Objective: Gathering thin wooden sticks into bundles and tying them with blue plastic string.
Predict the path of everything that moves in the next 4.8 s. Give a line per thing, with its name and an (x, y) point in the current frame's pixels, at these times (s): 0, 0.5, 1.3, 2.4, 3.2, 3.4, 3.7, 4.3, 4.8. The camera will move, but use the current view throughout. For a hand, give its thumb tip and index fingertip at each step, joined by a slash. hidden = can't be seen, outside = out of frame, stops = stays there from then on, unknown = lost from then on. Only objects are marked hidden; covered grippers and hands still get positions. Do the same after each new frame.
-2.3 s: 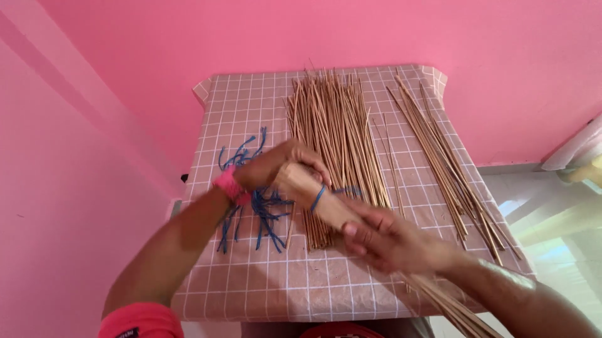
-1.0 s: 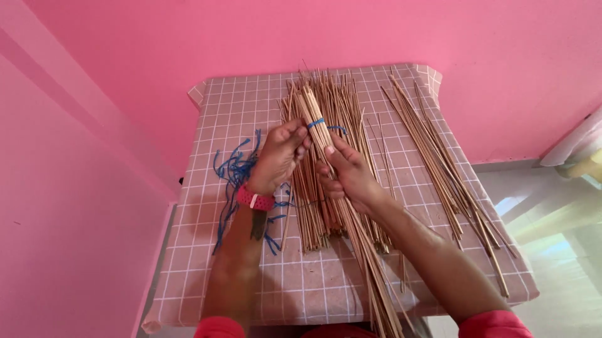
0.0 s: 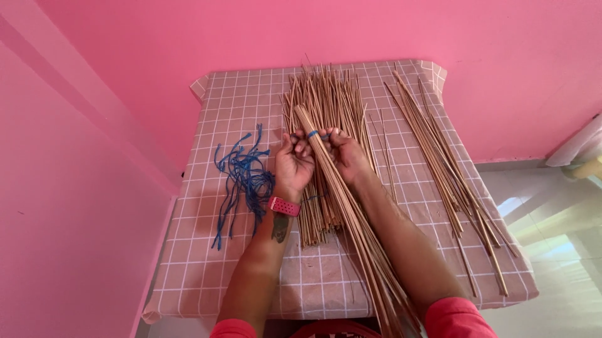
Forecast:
tied bundle of wooden sticks: (352, 214) (358, 220) (357, 222) (356, 225) (357, 224) (357, 226) (352, 225) (324, 218) (343, 215)
blue plastic string tie: (313, 134) (327, 139) (326, 140) (323, 148) (321, 149) (323, 147) (316, 150) (281, 137) (305, 137)
left hand: (286, 130)/(292, 140) (303, 133)/(307, 143) (322, 139)/(309, 135) (320, 142)/(313, 138) (323, 144)/(316, 138) (318, 140)/(323, 127) (316, 143)/(319, 137) (269, 125)/(270, 134) (297, 130)/(302, 137)
right hand: (335, 128)/(331, 131) (349, 125)/(348, 129) (327, 131)/(333, 129) (325, 145)/(322, 141) (331, 151)/(331, 147) (329, 147)/(330, 143) (322, 149)/(322, 146) (324, 143)/(323, 133) (312, 134)/(314, 134)

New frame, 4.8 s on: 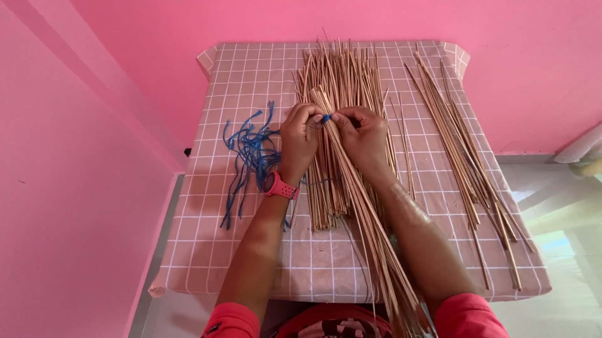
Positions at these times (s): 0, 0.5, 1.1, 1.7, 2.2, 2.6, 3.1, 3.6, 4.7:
blue plastic string tie: (325, 118) (323, 121) (326, 123) (339, 115) (336, 119) (332, 118) (336, 117) (327, 119) (335, 116)
left hand: (319, 110)/(323, 118) (318, 110)/(319, 120) (326, 114)/(322, 119) (340, 116)/(320, 103) (336, 117)/(319, 115) (332, 117)/(315, 111) (333, 111)/(332, 113) (320, 108)/(322, 113) (335, 117)/(324, 108)
right hand: (332, 115)/(334, 116) (326, 119)/(327, 128) (331, 118)/(331, 126) (349, 104)/(348, 108) (341, 107)/(345, 101) (331, 121)/(332, 112) (339, 113)/(336, 114) (333, 114)/(333, 122) (338, 110)/(336, 104)

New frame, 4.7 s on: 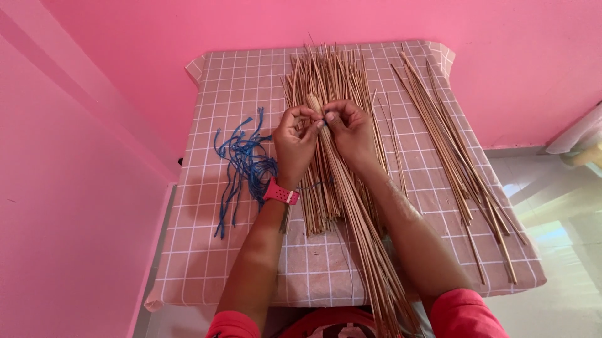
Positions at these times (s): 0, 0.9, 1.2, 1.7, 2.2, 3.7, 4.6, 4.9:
left hand: (322, 120)/(312, 112) (319, 119)/(327, 109) (317, 122)/(328, 118) (317, 114)/(318, 110) (324, 123)/(320, 124) (326, 113)/(328, 112) (327, 111)/(328, 112) (320, 109)/(324, 114)
right hand: (326, 113)/(323, 107) (324, 122)/(321, 117) (322, 121)/(329, 106) (326, 119)/(320, 111) (328, 120)/(325, 113) (336, 113)/(339, 97) (331, 113)/(333, 100) (327, 113)/(329, 115)

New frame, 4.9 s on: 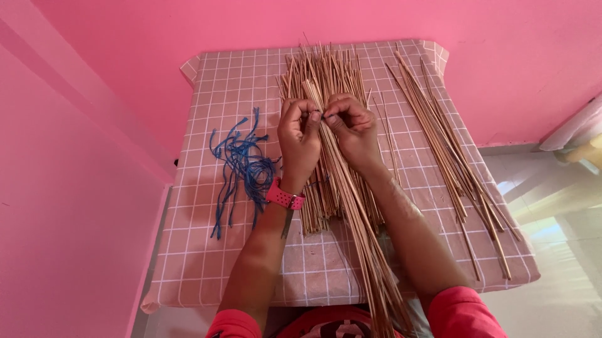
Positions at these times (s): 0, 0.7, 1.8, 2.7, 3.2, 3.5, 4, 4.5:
blue plastic string tie: (321, 115) (321, 112) (324, 112) (318, 119) (319, 118) (318, 116) (316, 115) (311, 106)
left hand: (316, 107)/(320, 113) (319, 113)/(319, 114) (320, 113)/(321, 107) (311, 116)/(313, 115) (311, 115)/(314, 115) (312, 114)/(315, 110) (316, 113)/(320, 109) (306, 106)/(304, 95)
right hand: (323, 112)/(325, 114) (324, 111)/(328, 101) (323, 113)/(325, 100) (319, 114)/(317, 116) (316, 119)/(318, 119) (327, 120)/(320, 108) (327, 122)/(318, 113) (361, 125)/(329, 113)

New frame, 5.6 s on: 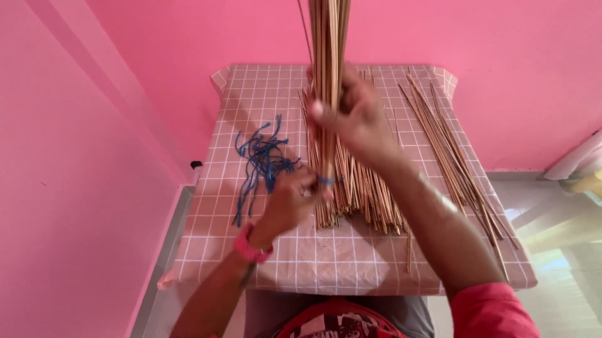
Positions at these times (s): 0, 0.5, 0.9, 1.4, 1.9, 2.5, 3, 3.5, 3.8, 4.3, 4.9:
tied bundle of wooden sticks: (327, 84) (374, 135) (390, 134) (376, 125) (379, 99) (369, 106) (255, 101) (239, 138) (246, 138) (255, 123) (251, 135)
blue plastic string tie: (325, 180) (344, 241) (345, 233) (360, 231) (357, 177) (348, 168) (245, 170) (228, 185) (232, 186) (233, 183) (234, 180)
pile of blue plastic strings: (263, 160) (263, 160) (263, 160) (271, 167) (311, 165) (310, 155) stops
left hand: (329, 191)/(328, 186) (350, 248)/(352, 241) (352, 242)/(349, 226) (262, 167)/(237, 149) (309, 142)/(304, 136) (363, 147)/(349, 134) (255, 153)/(252, 141) (234, 169)/(226, 157) (239, 164)/(228, 169) (261, 152)/(252, 133) (295, 153)/(288, 137)
right hand: (309, 105)/(309, 79) (334, 208)/(342, 220) (336, 191)/(359, 208) (343, 173)/(349, 190) (373, 80)/(359, 97) (368, 85)/(347, 93) (405, 73)/(405, 58) (480, 64)/(489, 28) (486, 69)/(497, 32) (490, 99)/(508, 57) (403, 165)/(412, 168)

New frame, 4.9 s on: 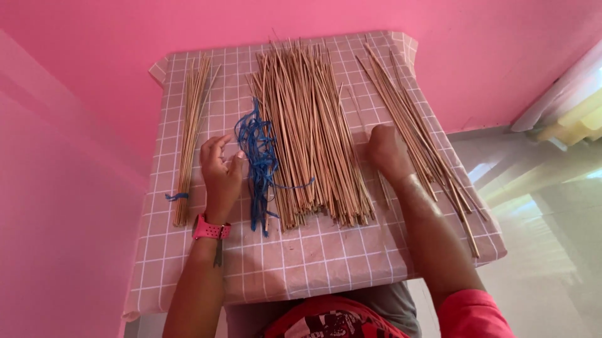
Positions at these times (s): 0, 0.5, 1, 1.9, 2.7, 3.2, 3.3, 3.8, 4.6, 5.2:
small bunch of loose wooden sticks: (414, 136) (414, 136) (407, 129) (405, 127) (408, 128) (413, 122) (417, 123) (410, 127) (420, 132) (420, 132)
single thin wooden stick: (369, 146) (377, 129) (384, 137) (384, 137) (384, 137) (384, 137) (382, 133) (388, 122) (347, 90) hidden
right hand: (367, 145)/(377, 147) (372, 116)/(375, 121) (389, 120)/(399, 124) (398, 115)/(394, 117) (390, 123)/(400, 124) (392, 122)/(391, 125) (384, 125)/(386, 127) (388, 118)/(399, 121) (344, 98)/(344, 89) (361, 119)/(379, 121)

